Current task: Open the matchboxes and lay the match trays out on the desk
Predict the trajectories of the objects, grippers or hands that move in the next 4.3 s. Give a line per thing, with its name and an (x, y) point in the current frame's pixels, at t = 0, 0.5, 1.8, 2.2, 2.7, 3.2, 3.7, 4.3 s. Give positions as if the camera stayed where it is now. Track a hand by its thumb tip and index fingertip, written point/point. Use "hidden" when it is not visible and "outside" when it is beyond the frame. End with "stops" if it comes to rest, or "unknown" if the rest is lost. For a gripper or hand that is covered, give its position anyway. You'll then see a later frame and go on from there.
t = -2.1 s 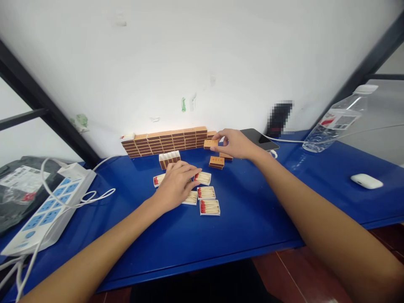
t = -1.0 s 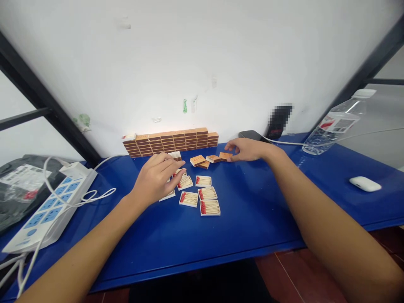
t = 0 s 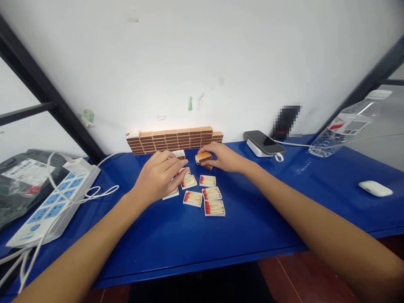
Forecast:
orange matchbox sleeve: hidden hidden (194, 164) (188, 159) (200, 157) (209, 155) stops
tray of red-tipped matches: hidden hidden hidden (178, 162) (184, 161) (187, 163) (192, 174) (174, 200)
left hand: (185, 170)/(190, 165) (185, 172)/(190, 165) (192, 174)/(190, 157) (187, 167)/(183, 153) (187, 169)/(183, 154) (189, 170)/(186, 157) (194, 181)/(192, 168) (174, 209)/(179, 198)
right hand: (201, 163)/(199, 159) (202, 168)/(206, 159) (198, 174)/(197, 157) (193, 171)/(196, 159) (204, 165)/(201, 153) (212, 165)/(208, 152) (214, 148)/(212, 147) (217, 144)/(218, 148)

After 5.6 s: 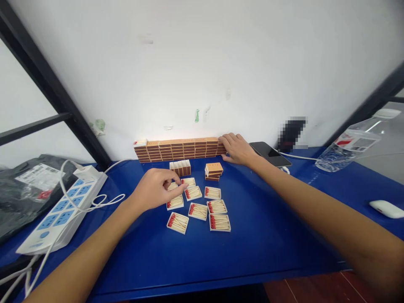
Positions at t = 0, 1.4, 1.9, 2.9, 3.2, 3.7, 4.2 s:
empty orange matchbox sleeve: (214, 172) (214, 172) (214, 172) (212, 171) (210, 172) (203, 168) (201, 163)
empty orange matchbox sleeve: (213, 175) (213, 175) (213, 175) (211, 174) (209, 174) (201, 171) (197, 164)
empty orange matchbox sleeve: (213, 178) (213, 178) (213, 178) (210, 178) (209, 178) (200, 174) (195, 166)
orange matchbox sleeve: (214, 167) (214, 167) (214, 167) (212, 166) (211, 167) (206, 164) (205, 162)
small stack of orange matchboxes: (222, 146) (242, 182) (239, 186) stops
left hand: (186, 184)/(178, 188) (186, 183)/(178, 187) (181, 179)/(174, 183) (181, 179)/(172, 181) (174, 173)/(167, 177) (169, 170)/(163, 174) (173, 173)/(167, 164)
right hand: (222, 154)/(218, 140) (236, 183)/(234, 165) (235, 170)/(236, 170) (214, 184)/(209, 170) (215, 182)/(216, 172) (206, 178)/(205, 172) (196, 172)/(196, 164)

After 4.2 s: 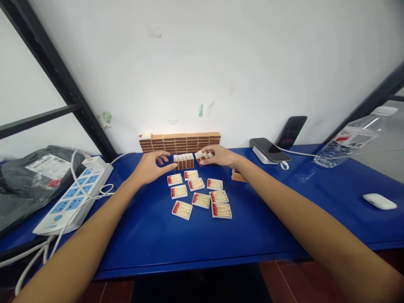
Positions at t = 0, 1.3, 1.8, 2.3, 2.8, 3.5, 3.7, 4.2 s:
left hand: (177, 165)/(171, 156) (181, 168)/(176, 163) (182, 168)/(175, 163) (181, 169)/(175, 164) (182, 169)/(175, 165) (186, 169)/(182, 162) stops
right hand: (199, 164)/(198, 157) (196, 168)/(194, 155) (207, 168)/(205, 160) (204, 167)/(202, 156) (204, 163)/(201, 150) (196, 169)/(196, 160) (194, 169)/(194, 159) (190, 168)/(191, 161)

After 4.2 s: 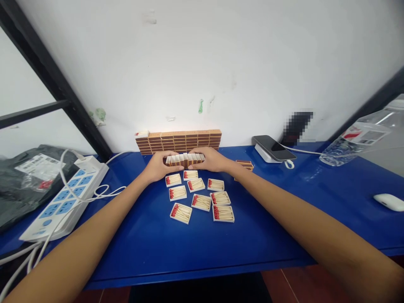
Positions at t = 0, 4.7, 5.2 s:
clear plastic water bottle: (361, 135) outside (259, 302)
left hand: (185, 168)/(181, 160) outside/(220, 282) unknown

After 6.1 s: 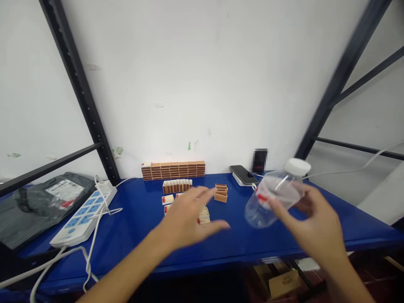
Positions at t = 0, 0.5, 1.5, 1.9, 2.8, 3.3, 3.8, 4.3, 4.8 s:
clear plastic water bottle: (275, 197) (284, 183) (280, 182) stops
orange matchbox sleeve: (220, 198) (220, 198) (197, 183) (186, 188) (186, 186) (187, 187) (189, 186) (194, 193) (202, 181)
tray of red-tipped matches: hidden hidden hidden hidden (179, 186) (180, 188) (180, 187) (183, 191) (158, 191)
left hand: (226, 227)/(216, 187) (146, 155)/(144, 153) (182, 193)/(181, 182) (184, 194)/(183, 185) (184, 191)/(180, 183) (185, 194)/(180, 184) (181, 194)/(178, 182) (183, 199)/(182, 187) (155, 195)/(156, 188)
right hand: (268, 199)/(282, 187) (278, 180)/(298, 178) (197, 180)/(199, 182) (188, 185)/(191, 183) (189, 185)/(193, 187) (190, 192)/(190, 179) (196, 190)/(194, 184) (190, 200)/(187, 191) (202, 185)/(200, 176)

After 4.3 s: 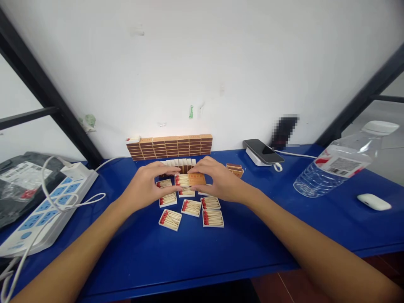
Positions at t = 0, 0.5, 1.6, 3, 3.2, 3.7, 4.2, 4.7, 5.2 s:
orange matchbox sleeve: (197, 179) (208, 161) (198, 169) stops
tray of red-tipped matches: (182, 180) (145, 178) (145, 188) stops
orange matchbox sleeve: hidden hidden (216, 170) (184, 175) (187, 178) (189, 175) (206, 160) (210, 153) (206, 162)
tray of red-tipped matches: hidden hidden hidden (174, 178) (176, 179) (178, 177) (165, 176) (145, 207) (147, 206)
left hand: (182, 189)/(180, 172) (142, 183)/(144, 172) (160, 167)/(156, 157) (184, 183)/(183, 171) (184, 186)/(187, 172) (184, 186)/(180, 172) (162, 185)/(160, 175) (138, 214)/(141, 208) (153, 174)/(144, 171)
right hand: (192, 189)/(187, 177) (207, 167)/(205, 155) (214, 171)/(215, 170) (188, 178)/(194, 173) (190, 171)/(189, 175) (191, 185)/(189, 169) (209, 166)/(205, 154) (211, 160)/(212, 157) (206, 168)/(208, 165)

